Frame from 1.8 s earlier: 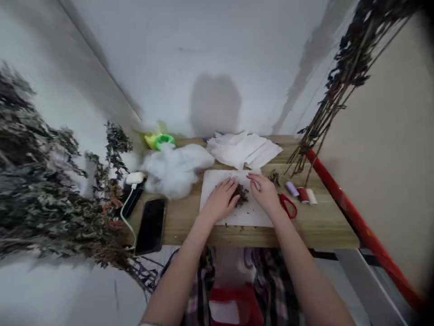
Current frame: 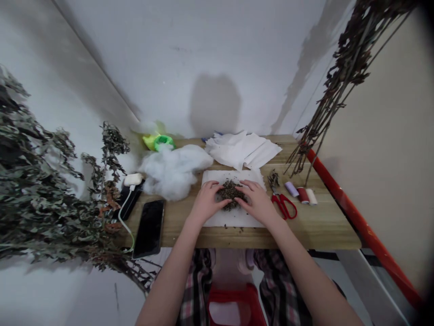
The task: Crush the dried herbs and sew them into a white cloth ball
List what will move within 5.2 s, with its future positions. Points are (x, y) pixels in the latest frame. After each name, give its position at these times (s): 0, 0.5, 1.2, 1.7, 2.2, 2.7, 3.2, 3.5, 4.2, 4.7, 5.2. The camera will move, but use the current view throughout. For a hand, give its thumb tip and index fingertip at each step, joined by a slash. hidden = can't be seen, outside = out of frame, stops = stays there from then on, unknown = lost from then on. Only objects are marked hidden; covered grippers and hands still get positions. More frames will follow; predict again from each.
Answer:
left hand: (229, 199)/(225, 188) (225, 191)/(226, 190) (222, 192)/(224, 192) (216, 194)/(225, 190) (213, 192)/(219, 187) (217, 194)/(220, 191) (213, 190)/(215, 190) (212, 189)/(215, 188) (227, 190)/(232, 188) (211, 184)/(217, 180) (214, 189)/(219, 186)
right hand: (238, 198)/(235, 189) (236, 195)/(234, 196) (237, 201)/(231, 199) (236, 197)/(228, 190) (240, 192)/(233, 189) (241, 192)/(234, 188) (243, 191)/(236, 187) (243, 191)/(236, 188) (240, 192)/(233, 184) (234, 194)/(226, 187) (227, 193)/(220, 184)

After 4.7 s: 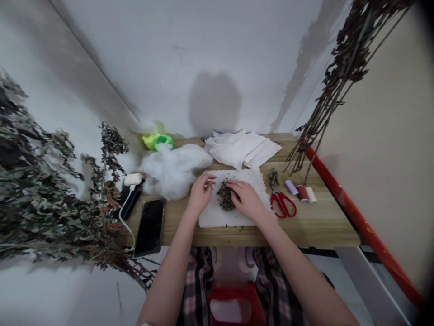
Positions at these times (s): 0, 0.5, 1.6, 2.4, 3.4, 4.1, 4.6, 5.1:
left hand: (210, 183)/(216, 179) (214, 188)/(218, 185) (214, 186)/(222, 184) (174, 165)/(165, 158) (196, 171)/(192, 173) (215, 188)/(215, 185) (211, 188)/(217, 187) (214, 189)/(221, 188)
right hand: (233, 193)/(225, 186) (226, 192)/(219, 183) (233, 192)/(224, 187) (235, 188)/(227, 183) (235, 188)/(226, 183) (239, 187)/(232, 182) (229, 195)/(221, 193) (237, 194)/(234, 185)

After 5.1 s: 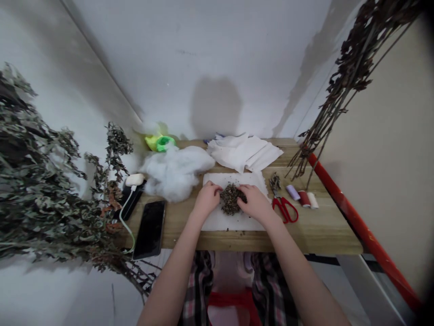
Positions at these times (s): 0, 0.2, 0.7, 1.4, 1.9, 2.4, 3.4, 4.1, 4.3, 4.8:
left hand: (216, 192)/(223, 191) (220, 193)/(227, 192) (211, 190)/(219, 184) (228, 195)/(233, 183) (237, 204)/(239, 189) (215, 193)/(220, 191) (213, 193)/(220, 190) (214, 192)/(220, 191) (214, 192)/(221, 190) (217, 197)/(225, 195)
right hand: (239, 198)/(236, 189) (239, 199)/(236, 190) (244, 194)/(238, 184) (246, 195)/(240, 183) (239, 211)/(240, 193) (238, 203)/(232, 199) (231, 201)/(221, 193) (239, 196)/(228, 189) (239, 198)/(227, 194) (234, 200)/(224, 192)

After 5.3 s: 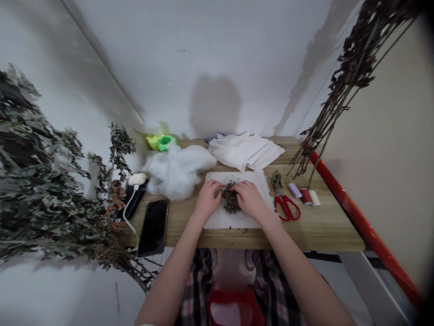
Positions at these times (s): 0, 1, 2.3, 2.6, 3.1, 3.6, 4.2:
right hand: (239, 193)/(230, 191) (243, 193)/(235, 189) (239, 194)/(228, 189) (237, 194)/(227, 187) (249, 190)/(239, 189) (260, 202)/(258, 203) (256, 204)/(256, 205)

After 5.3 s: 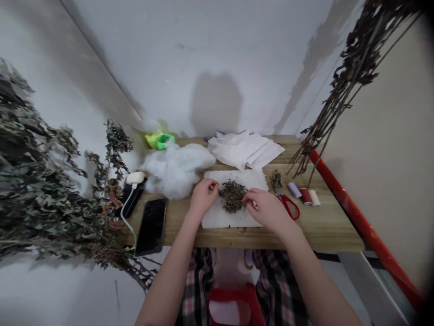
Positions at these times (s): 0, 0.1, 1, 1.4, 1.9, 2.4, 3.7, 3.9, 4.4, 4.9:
left hand: (217, 186)/(219, 186) (217, 186)/(218, 188) (217, 187)/(219, 188) (227, 203)/(225, 183) (221, 193)/(222, 182) (218, 190)/(218, 187) (219, 191)/(221, 190) (217, 190)/(220, 190) (219, 193)/(222, 190) (224, 190)/(223, 191)
right hand: (251, 203)/(243, 204) (245, 205)/(237, 207) (237, 201)/(224, 199) (241, 199)/(230, 198) (240, 198)/(229, 192) (236, 197)/(226, 192) (236, 197)/(225, 198) (237, 194)/(228, 188) stops

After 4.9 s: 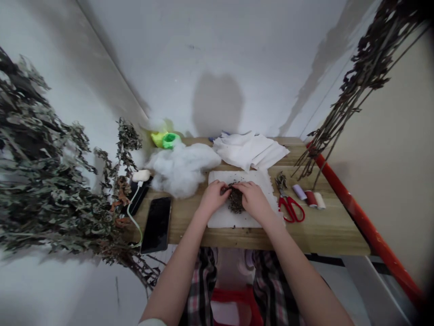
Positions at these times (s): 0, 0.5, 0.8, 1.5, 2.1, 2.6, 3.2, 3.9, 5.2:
left hand: (230, 190)/(228, 191) (227, 190)/(229, 191) (227, 190)/(230, 187) (226, 186)/(233, 184) (231, 186)/(232, 185) (226, 181)/(230, 180) (234, 200)/(238, 199) (238, 198)/(240, 199) (217, 184)/(221, 178)
right hand: (244, 194)/(232, 187) (245, 193)/(235, 183) (247, 192)/(239, 181) (246, 193)/(235, 188) (247, 192)/(236, 186) (246, 190)/(236, 181) (256, 196)/(249, 197) (255, 198)/(246, 198) (235, 207)/(229, 190)

